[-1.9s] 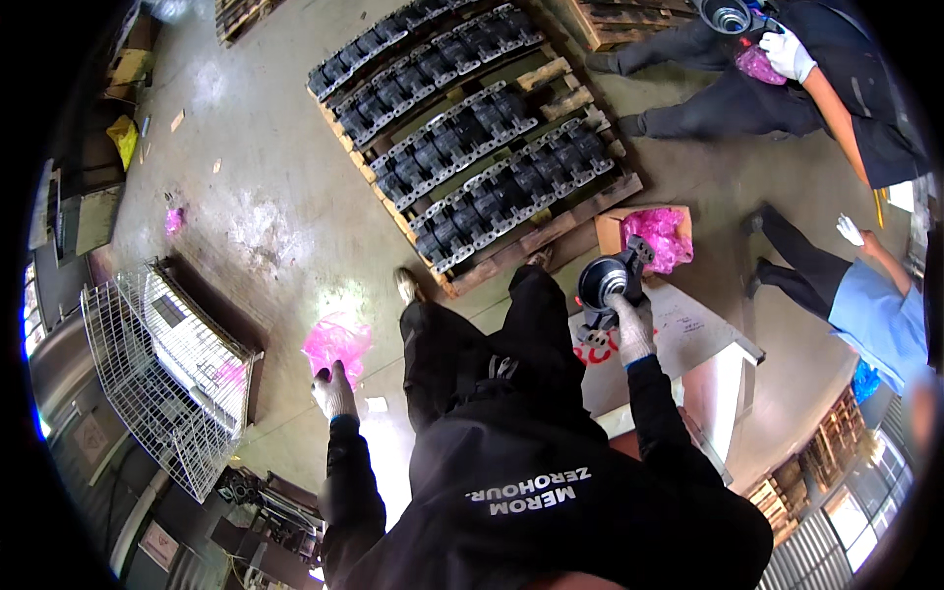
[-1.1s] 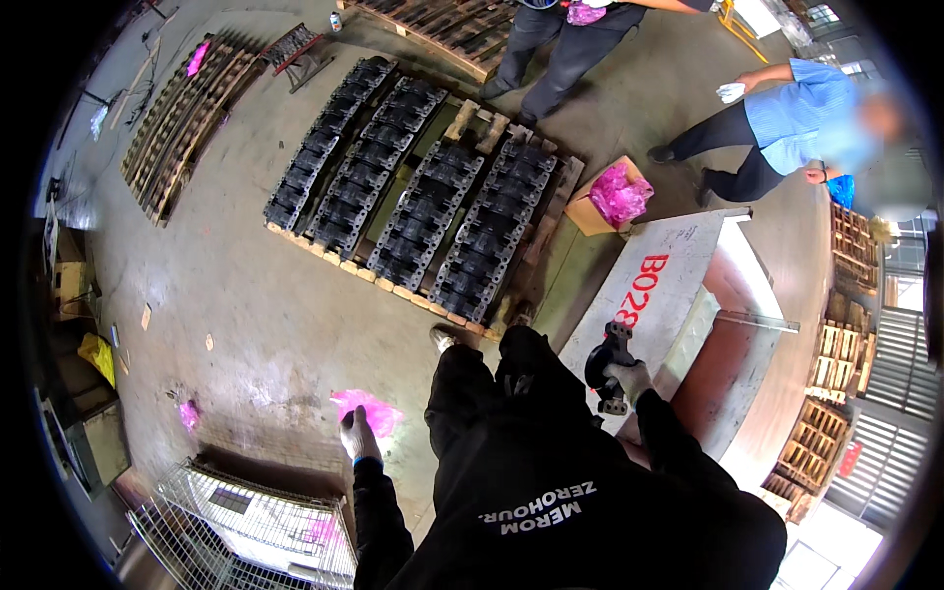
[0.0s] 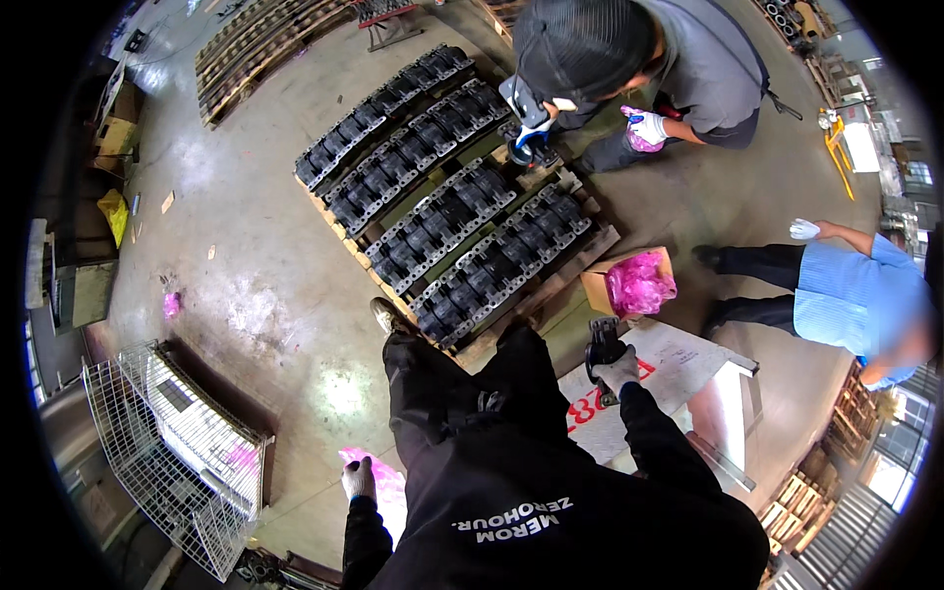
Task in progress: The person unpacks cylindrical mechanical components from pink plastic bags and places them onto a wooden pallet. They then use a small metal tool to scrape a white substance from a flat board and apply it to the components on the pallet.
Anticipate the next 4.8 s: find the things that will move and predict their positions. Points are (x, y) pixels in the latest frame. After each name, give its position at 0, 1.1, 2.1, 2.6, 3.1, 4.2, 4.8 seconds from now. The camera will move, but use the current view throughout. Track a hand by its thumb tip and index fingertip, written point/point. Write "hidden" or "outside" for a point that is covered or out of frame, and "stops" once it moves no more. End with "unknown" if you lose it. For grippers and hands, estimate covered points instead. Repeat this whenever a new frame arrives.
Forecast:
black cylindrical metal component: (603, 353) (590, 308) (559, 300) (536, 263) (482, 193) (542, 151) (531, 157)
pink plastic bag: (381, 481) (425, 323) (432, 324) (447, 330) (458, 342) (492, 327) (510, 307)
left hand: (365, 458)/(364, 466) (435, 345)/(425, 336) (430, 342)/(424, 337) (443, 347)/(440, 342) (448, 358)/(445, 355) (477, 332)/(482, 333) (494, 313)/(500, 313)
right hand: (598, 370)/(620, 353) (586, 325)/(608, 297) (558, 312)/(579, 289) (535, 273)/(558, 239) (483, 177)/(494, 182) (538, 158)/(559, 143) (531, 152)/(544, 140)

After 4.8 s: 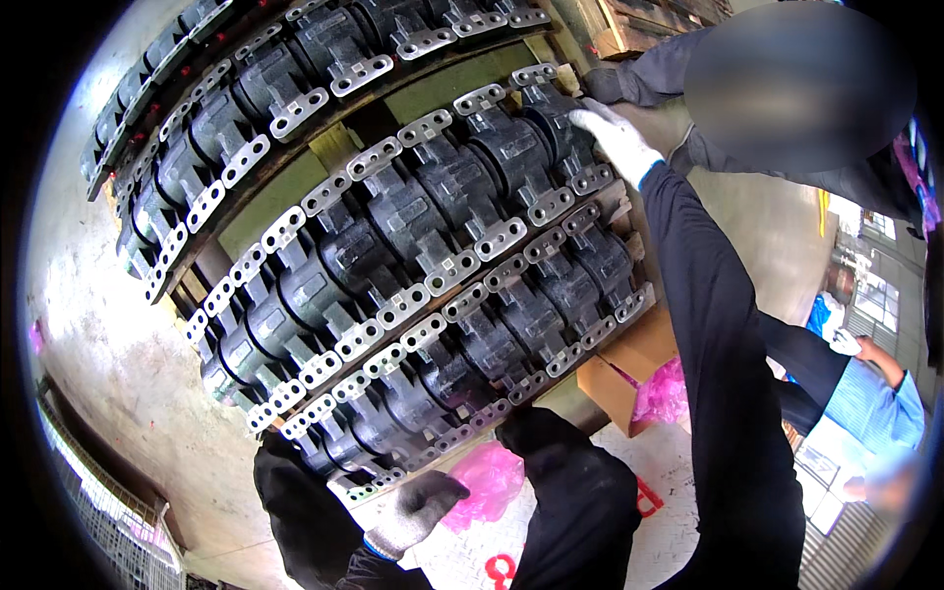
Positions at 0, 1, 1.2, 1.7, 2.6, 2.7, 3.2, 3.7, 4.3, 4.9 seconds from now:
pink plastic bag: (484, 484) (472, 465) (472, 468) (479, 477) (471, 463) (468, 466) (467, 469) (475, 453) (478, 450) (486, 452)
left hand: (453, 498)/(463, 493) (439, 468)/(452, 467) (438, 472)/(451, 470) (443, 482)/(459, 479) (432, 468)/(448, 461) (427, 470)/(444, 464) (402, 478)/(426, 473) (421, 452)/(437, 452) (427, 452)/(444, 448) (444, 455)/(460, 451)
right hand: (569, 123)/(588, 101) (532, 186)/(558, 152) (529, 206)/(562, 168) (533, 202)/(561, 171) (516, 205)/(559, 130) (522, 200)/(562, 131) (528, 197)/(564, 147) (519, 187)/(555, 154) (562, 180)/(596, 131) (555, 180)/(588, 135)

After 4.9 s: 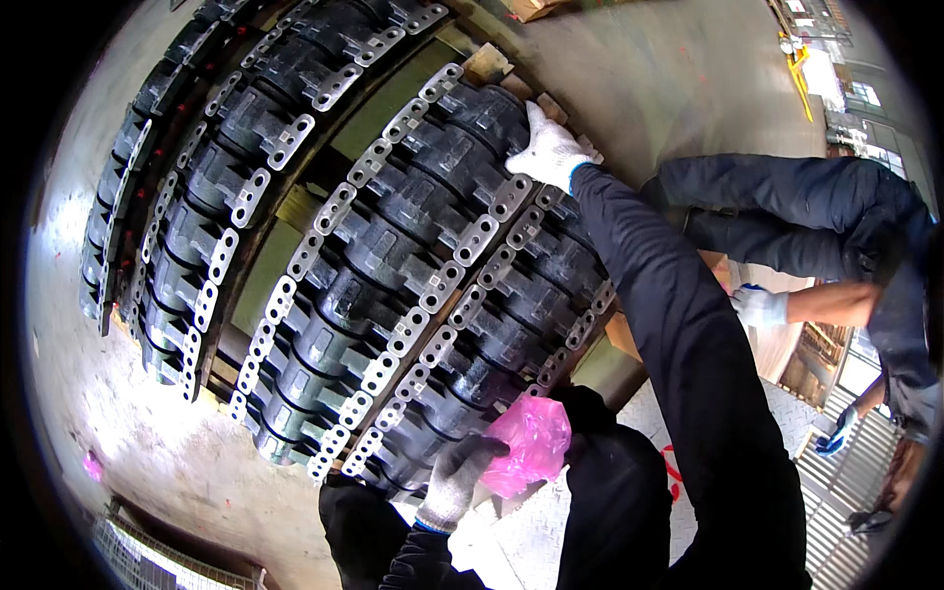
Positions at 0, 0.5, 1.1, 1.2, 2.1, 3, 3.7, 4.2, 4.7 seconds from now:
pink plastic bag: (527, 444) (523, 444) (504, 456) (501, 457) (503, 466) (500, 463) outside outside outside
left hand: (487, 457)/(503, 449) (485, 454)/(499, 448) (458, 462)/(477, 456) (453, 464)/(474, 458) (451, 475)/(472, 465) (447, 468)/(459, 455) outside unknown
right hand: (516, 162)/(535, 106) (516, 165)/(537, 105) (446, 139)/(458, 127) (437, 140)/(441, 146) (445, 142)/(466, 114) (341, 425)/(327, 420) outside outside outside

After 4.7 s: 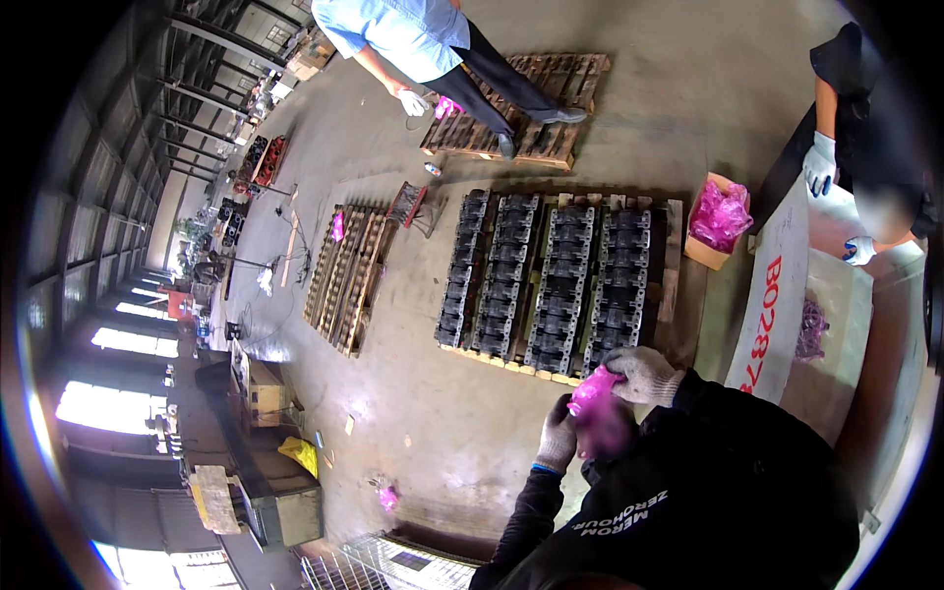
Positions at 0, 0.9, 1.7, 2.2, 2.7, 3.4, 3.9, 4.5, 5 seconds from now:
pink plastic bag: (594, 398) (563, 405) (723, 291) (722, 228) (727, 262) hidden hidden hidden hidden
left hand: (582, 409)/(582, 396) (567, 410)/(575, 403) (583, 443)/(585, 444) (609, 484)/(609, 487) (623, 481)/(622, 488) (620, 486)/(621, 490) (591, 487)/(593, 487) (357, 498)/(288, 489) outside
right hand: (613, 388)/(609, 374) (561, 423)/(559, 378) (725, 286)/(723, 279) (723, 234)/(723, 229) (719, 255)/(721, 254) (717, 248)/(715, 234) (727, 304)/(727, 299) (725, 389)/(725, 379) (663, 436)/(661, 431)

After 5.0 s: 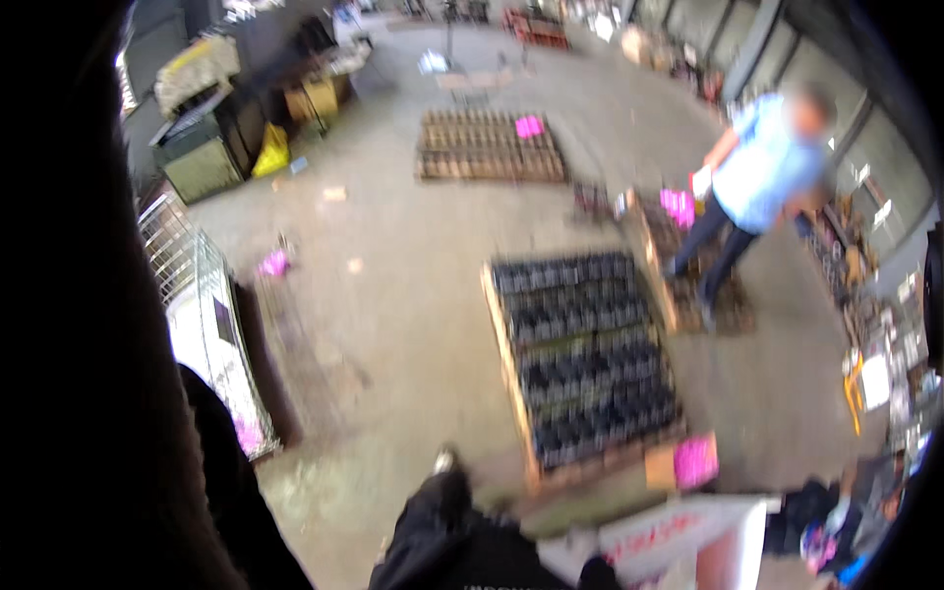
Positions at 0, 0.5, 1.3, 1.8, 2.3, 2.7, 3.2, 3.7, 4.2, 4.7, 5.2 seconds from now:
right hand: (570, 516)/(568, 512) (512, 458)/(513, 458) (461, 372)/(461, 372) (470, 326)/(477, 332) (418, 200)/(427, 204) (418, 156)/(423, 161) (388, 134)/(387, 143) (360, 109)/(354, 115) (427, 87)/(427, 90) (422, 68)/(423, 70) (381, 61)/(381, 64)

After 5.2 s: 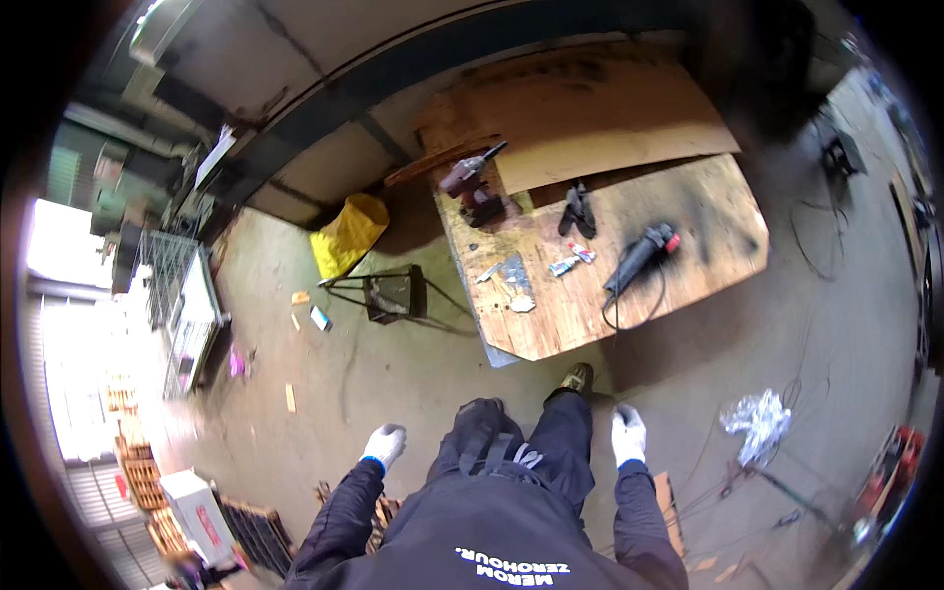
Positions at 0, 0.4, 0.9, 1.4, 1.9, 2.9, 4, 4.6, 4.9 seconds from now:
flat board with paste: (510, 282) (510, 282) (510, 282) (510, 282) (511, 281) (480, 381) (239, 505) (210, 489) (192, 483)
small metal scraper tool: (488, 273) (488, 273) (497, 276) (526, 310) (509, 251) hidden (228, 499) (205, 484) (184, 474)
left hand: (403, 431)/(407, 430) (467, 420)/(458, 406) (497, 289)/(491, 284) (523, 327)/(524, 328) (532, 325)/(534, 324) (480, 395)/(476, 382) (249, 524)/(255, 511) (220, 504)/(222, 494) (200, 497)/(201, 489)
right hand: (618, 415)/(622, 407) (563, 338)/(566, 336) (567, 374)/(568, 371) (538, 327)/(535, 327) (518, 256)/(520, 251) (519, 316)/(519, 324) (239, 489)/(239, 485) (211, 474)/(210, 474) (189, 468)/(190, 466)

